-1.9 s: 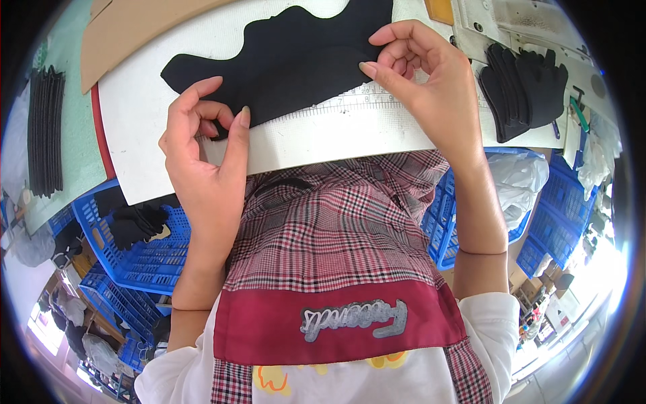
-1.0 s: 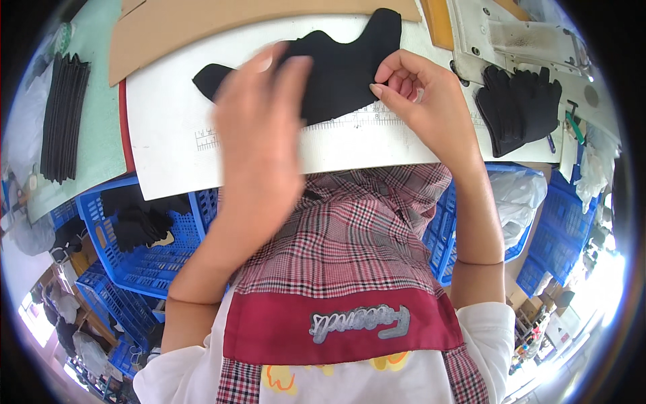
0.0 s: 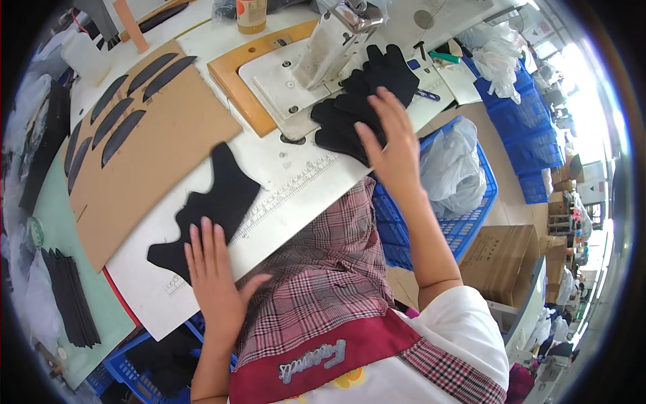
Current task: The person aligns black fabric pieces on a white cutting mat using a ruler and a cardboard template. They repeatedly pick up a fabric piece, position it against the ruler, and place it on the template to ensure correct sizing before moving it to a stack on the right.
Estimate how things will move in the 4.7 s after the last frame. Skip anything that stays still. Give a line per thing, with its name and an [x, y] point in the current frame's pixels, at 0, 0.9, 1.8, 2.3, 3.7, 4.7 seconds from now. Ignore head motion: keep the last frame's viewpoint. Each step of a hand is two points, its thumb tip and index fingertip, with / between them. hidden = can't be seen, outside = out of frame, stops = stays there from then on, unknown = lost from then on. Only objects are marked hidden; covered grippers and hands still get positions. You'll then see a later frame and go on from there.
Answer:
large black contoured fabric panel: [210, 207] [58, 287] hidden hidden hidden hidden
large black contoured fabric panel: [361, 109] [210, 225] [189, 214] [189, 214] [207, 204] [209, 204]
small black crescent fabric piece: [169, 77] [169, 77] [158, 64] [216, 175] [226, 218] [226, 218]
left hand: [259, 272]/[215, 231] [71, 300]/[55, 293] [180, 240]/[172, 216] [221, 229]/[224, 227] [202, 245]/[189, 238] [202, 242]/[187, 234]
right hand: [355, 132]/[367, 104] [225, 279]/[218, 241] [163, 58]/[163, 58] [217, 145]/[216, 129] [258, 185]/[253, 166] [258, 187]/[253, 170]

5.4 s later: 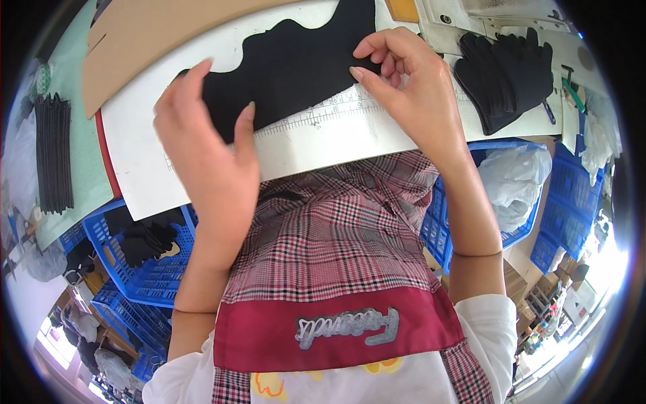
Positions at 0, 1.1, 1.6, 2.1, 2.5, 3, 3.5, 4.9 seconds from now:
large black contoured fabric panel: [283, 61] [298, 56] [200, 94] [44, 146] hidden hidden hidden hidden
large black contoured fabric panel: hidden [512, 76] [506, 75] [271, 81] [252, 83] [252, 83] [252, 83] [255, 59]
small black crescent fabric piece: outside outside outside outside outside outside [330, 84] [268, 85]
left hand: [255, 108]/[231, 66] [326, 169]/[289, 80] [127, 164]/[128, 115] [49, 168]/[38, 155] [148, 102]/[135, 79] [139, 89]/[136, 63] [285, 139]/[282, 134] [220, 110]/[210, 104]
right hand: [361, 73]/[363, 55] [491, 89]/[516, 74] [529, 100]/[533, 82] [244, 154]/[242, 105] outside unknown

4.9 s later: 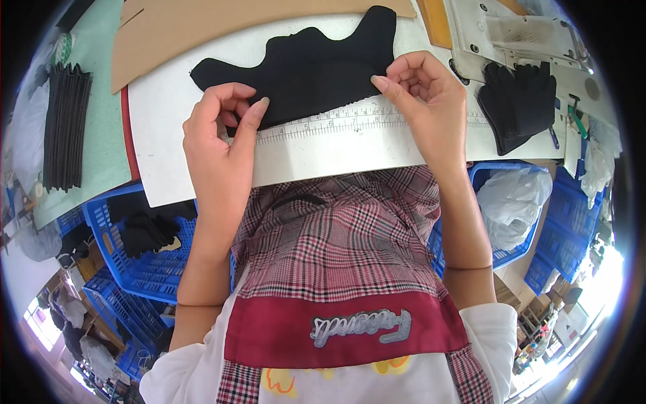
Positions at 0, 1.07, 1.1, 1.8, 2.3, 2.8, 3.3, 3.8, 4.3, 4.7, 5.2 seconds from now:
large black contoured fabric panel: [301, 61] [298, 63] [299, 63] [302, 67] [295, 67] [317, 68] [324, 158] [62, 117] hidden hidden hidden
large black contoured fabric panel: hidden hidden hidden hidden hidden [537, 103] [514, 101] [513, 93] [405, 102] [333, 72] [326, 80]
small black crescent fabric piece: [315, 88] [312, 92] [313, 92] [312, 96] [301, 97] [340, 94] [339, 191] hidden hidden hidden hidden
left hand: [260, 104]/[250, 98] [258, 110]/[247, 93] [258, 110]/[248, 93] [281, 108]/[262, 67] [310, 186]/[252, 103] [311, 159]/[273, 66] [263, 177]/[285, 138] [58, 126]/[51, 117] [63, 97]/[45, 95] outside unknown
right hand: [376, 82]/[388, 75] [370, 83]/[382, 78] [370, 83]/[382, 78] [374, 89]/[374, 78] [352, 103]/[361, 70] [482, 115]/[500, 97] [512, 115]/[519, 101] [517, 111]/[519, 92] [354, 129]/[355, 99] [285, 148]/[307, 96] [403, 71]/[418, 45]

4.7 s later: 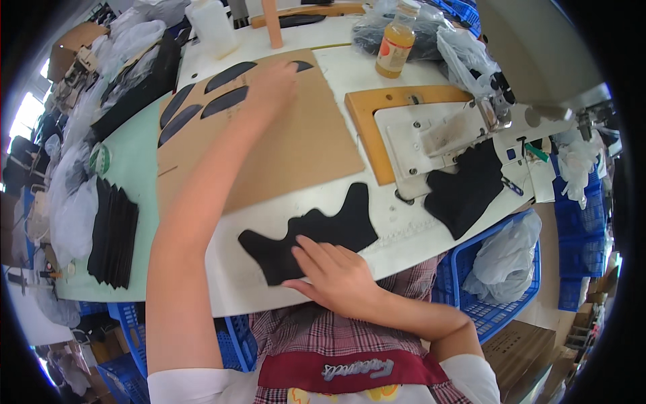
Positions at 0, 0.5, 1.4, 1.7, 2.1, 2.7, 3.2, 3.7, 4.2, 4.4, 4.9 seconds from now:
small black crescent fabric piece: [297, 67] [283, 43] [335, 262] [374, 285] [380, 251] [348, 254] [321, 249] stops
left hand: [289, 83]/[289, 70] [284, 35]/[284, 33] [287, 264]/[283, 256] [285, 262]/[282, 254] [318, 249]/[354, 241] [306, 278]/[306, 270] [285, 266]/[280, 248] [283, 267]/[273, 240] stops
right hand: [291, 282]/[300, 249] [358, 218]/[364, 196] [373, 276]/[377, 263] [391, 264]/[387, 251] [411, 241]/[414, 233] [395, 243]/[400, 231] [360, 237]/[362, 225] [355, 238]/[359, 226] unknown

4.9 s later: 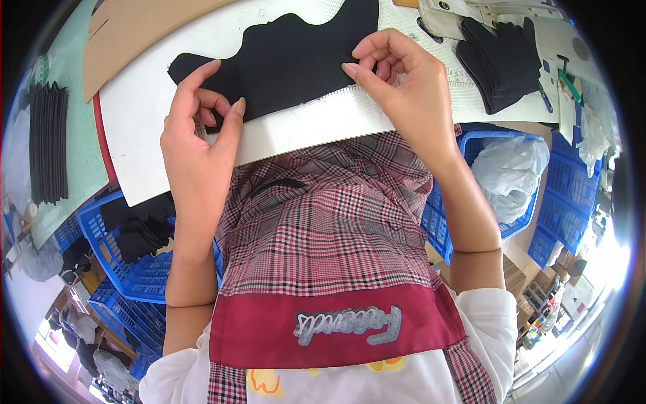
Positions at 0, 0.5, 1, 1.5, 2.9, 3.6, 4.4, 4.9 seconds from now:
large black contoured fabric panel: [283, 53] [263, 61] [281, 55] [309, 120] hidden hidden hidden hidden
large black contoured fabric panel: hidden hidden hidden [498, 55] [255, 65] stops
small black crescent fabric piece: [293, 83] [265, 98] [284, 85] [312, 162] hidden hidden hidden hidden
small black crescent fabric piece: hidden hidden outside outside outside outside [286, 9] [278, 91]
left hand: [236, 107]/[222, 68] [367, 140]/[331, 56] [292, 174]/[244, 92] [273, 162]/[291, 131] outside outside [198, 25]/outside [231, 123]/[225, 119]
right hand: [351, 71]/[358, 57] [356, 73]/[356, 62] [288, 150]/[316, 71] [479, 70]/[496, 59] [393, 110]/[399, 92] [402, 85]/[408, 73] [361, 63]/[363, 53] [361, 68]/[361, 50]

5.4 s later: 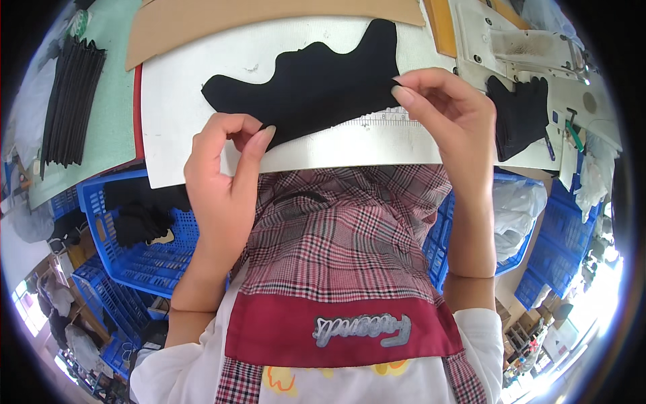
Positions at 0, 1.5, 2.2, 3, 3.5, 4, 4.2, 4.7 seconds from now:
large black contoured fabric panel: [308, 73] [312, 79] [300, 87] [334, 79] [161, 50] [57, 94] hidden hidden
large black contoured fabric panel: hidden hidden hidden [526, 112] [515, 112] [333, 91] [320, 87] [327, 85]
small black crescent fabric piece: [328, 106] [328, 108] [299, 120] [351, 107] hidden hidden hidden hidden
left hand: [266, 134]/[255, 132] [273, 123]/[258, 106] [392, 166]/[371, 83] [325, 179]/[311, 107] [106, 91]/[102, 65] [59, 101]/[50, 89] outside outside
right hand: [396, 96]/[397, 77] [375, 95]/[381, 79] [378, 95]/[382, 85] [486, 125]/[508, 111] [519, 132]/[523, 112] [276, 163]/[283, 117] [296, 132]/[322, 86] [313, 122]/[338, 105]

